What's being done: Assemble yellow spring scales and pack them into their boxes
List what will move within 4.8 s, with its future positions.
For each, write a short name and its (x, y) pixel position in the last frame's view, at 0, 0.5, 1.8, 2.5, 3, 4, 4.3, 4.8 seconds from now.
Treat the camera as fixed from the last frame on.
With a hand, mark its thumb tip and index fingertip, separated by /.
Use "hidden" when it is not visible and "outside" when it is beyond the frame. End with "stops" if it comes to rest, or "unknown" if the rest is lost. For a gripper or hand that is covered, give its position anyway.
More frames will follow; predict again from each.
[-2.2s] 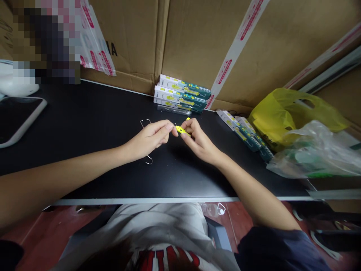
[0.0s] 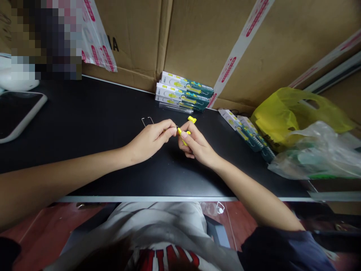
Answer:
yellow scale plunger with spring and hook: hidden hidden hidden (158, 153) (158, 148) (155, 147) stops
flat yellow adjusting rod: (182, 136) (182, 137) (183, 135) (187, 135) (189, 135) (181, 122) stops
clear graduated scale tube: (176, 108) (176, 108) (176, 108) (176, 108) (176, 108) (176, 108) (177, 107) (190, 103)
left hand: (176, 130)/(173, 137) (176, 131)/(173, 138) (179, 131)/(174, 144) (181, 136)/(172, 150) (179, 132)/(175, 142) (174, 131)/(173, 139) stops
right hand: (182, 132)/(182, 137) (180, 132)/(182, 136) (179, 141)/(185, 139) (189, 136)/(189, 137) (181, 138)/(185, 136) (198, 115)/(195, 110) (191, 114)/(190, 109) (203, 104)/(205, 98)

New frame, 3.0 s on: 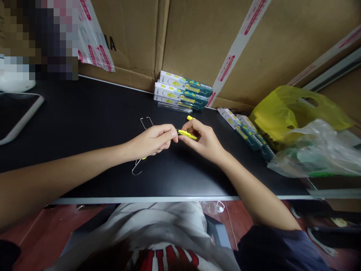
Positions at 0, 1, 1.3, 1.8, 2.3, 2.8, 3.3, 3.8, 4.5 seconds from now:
yellow scale plunger with spring and hook: (157, 148) (154, 147) (155, 145) (155, 145) (153, 144) (154, 144) (157, 144) (164, 141) (193, 119)
flat yellow adjusting rod: (188, 135) (180, 122) (180, 122) (180, 120) (183, 122) (185, 126) (189, 122) (197, 118) (235, 94)
clear graduated scale tube: (175, 108) (175, 108) (175, 107) (188, 102) (213, 105) (199, 114) (192, 118) (205, 110) hidden
left hand: (177, 132)/(174, 142) (172, 130)/(172, 138) (172, 130)/(173, 138) (172, 129)/(172, 137) (174, 129)/(171, 138) (176, 131)/(171, 135) (166, 139)/(173, 121) (179, 132)/(178, 108) (180, 130)/(176, 129)
right hand: (179, 137)/(184, 135) (197, 114)/(194, 109) (190, 113)/(189, 108) (202, 103)/(203, 97) (239, 90)/(230, 92) (224, 96)/(215, 97) (217, 99)/(208, 101) (183, 129)/(177, 123) (217, 102)/(210, 102)

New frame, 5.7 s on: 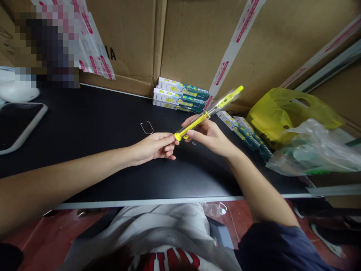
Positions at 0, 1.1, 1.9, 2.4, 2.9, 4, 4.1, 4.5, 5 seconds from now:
yellow scale plunger with spring and hook: (191, 126) (190, 128) (185, 127) (171, 116) (156, 110) (157, 112) (157, 112) (157, 113) (159, 115)
flat yellow adjusting rod: (231, 96) (224, 99) (214, 102) (206, 105) (190, 112) (190, 117) (190, 117) (191, 118) (192, 121)
clear graduated scale tube: (209, 113) (203, 117) (196, 119) (184, 111) (169, 110) (169, 114) (169, 114) (169, 114) (170, 117)
left hand: (179, 136)/(177, 145) (177, 142)/(174, 147) (179, 137)/(173, 147) (163, 116)/(161, 125) (146, 104)/(141, 114) (144, 108)/(142, 116) (144, 108)/(142, 116) (145, 108)/(143, 116) (146, 110)/(144, 118)
right hand: (187, 133)/(185, 126) (181, 137)/(183, 134) (176, 134)/(177, 134) (191, 136)/(191, 135) (194, 145)/(196, 144) (199, 123)/(205, 119) stops

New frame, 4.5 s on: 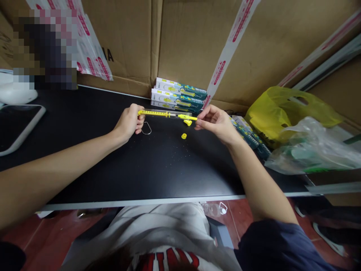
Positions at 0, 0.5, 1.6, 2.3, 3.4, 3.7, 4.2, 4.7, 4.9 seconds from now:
yellow flanged end plug: (188, 123) (188, 123) (188, 123) (188, 123) (199, 114) (198, 115) (198, 115) stops
right hand: (196, 123)/(202, 119) (195, 124)/(201, 120) (197, 122)/(203, 117) (187, 125)/(188, 123) (195, 119)/(198, 113) (194, 121)/(200, 112) (196, 120)/(201, 113) (198, 118)/(201, 111) (200, 116)/(201, 111)

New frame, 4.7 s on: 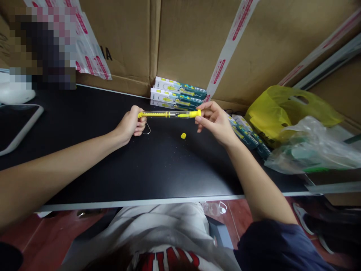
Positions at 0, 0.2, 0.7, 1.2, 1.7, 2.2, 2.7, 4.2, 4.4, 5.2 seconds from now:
yellow scale plunger with spring and hook: (154, 114) (154, 114) (153, 114) (153, 113) (154, 114) (155, 115) (155, 113) (159, 116) stops
left hand: (143, 110)/(141, 119) (143, 109)/(140, 118) (142, 108)/(139, 117) (143, 106)/(138, 117) (143, 109)/(141, 118) (144, 111)/(142, 119) (143, 108)/(139, 118) (150, 114)/(148, 124) (150, 114)/(148, 124) (152, 113)/(157, 124)
right hand: (197, 117)/(200, 111) (199, 115)/(201, 111) (198, 115)/(200, 111) (198, 117)/(201, 111) (200, 111)/(201, 120) (200, 109)/(201, 125) (196, 120)/(201, 114) (203, 109)/(200, 113) (200, 113)/(199, 109) (201, 108)/(198, 112)

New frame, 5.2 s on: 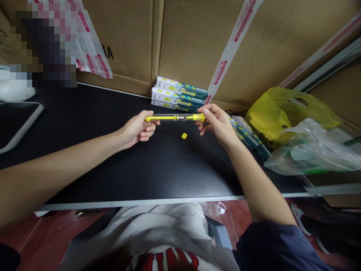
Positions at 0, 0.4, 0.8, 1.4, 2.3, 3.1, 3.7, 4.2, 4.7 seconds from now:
yellow scale plunger with spring and hook: (162, 118) (161, 117) (160, 115) (162, 116) (160, 115) stops
yellow flanged end plug: (199, 117) (196, 115) stops
small round yellow nut: (184, 136) (184, 136) (184, 136) (184, 136) (184, 136) (184, 136) (205, 111) (202, 114) (203, 114)
left hand: (153, 113)/(158, 124) (151, 111)/(156, 123) (152, 110)/(156, 122) (154, 106)/(154, 122) (155, 106)/(153, 120) (153, 103)/(152, 118) stops
right hand: (203, 108)/(200, 112) (199, 116)/(200, 115) (198, 120)/(201, 111) (197, 120)/(200, 112) (196, 122)/(200, 112) (189, 136)/(190, 123) (207, 111)/(207, 109) (203, 113)/(205, 112) (203, 114)/(205, 112)

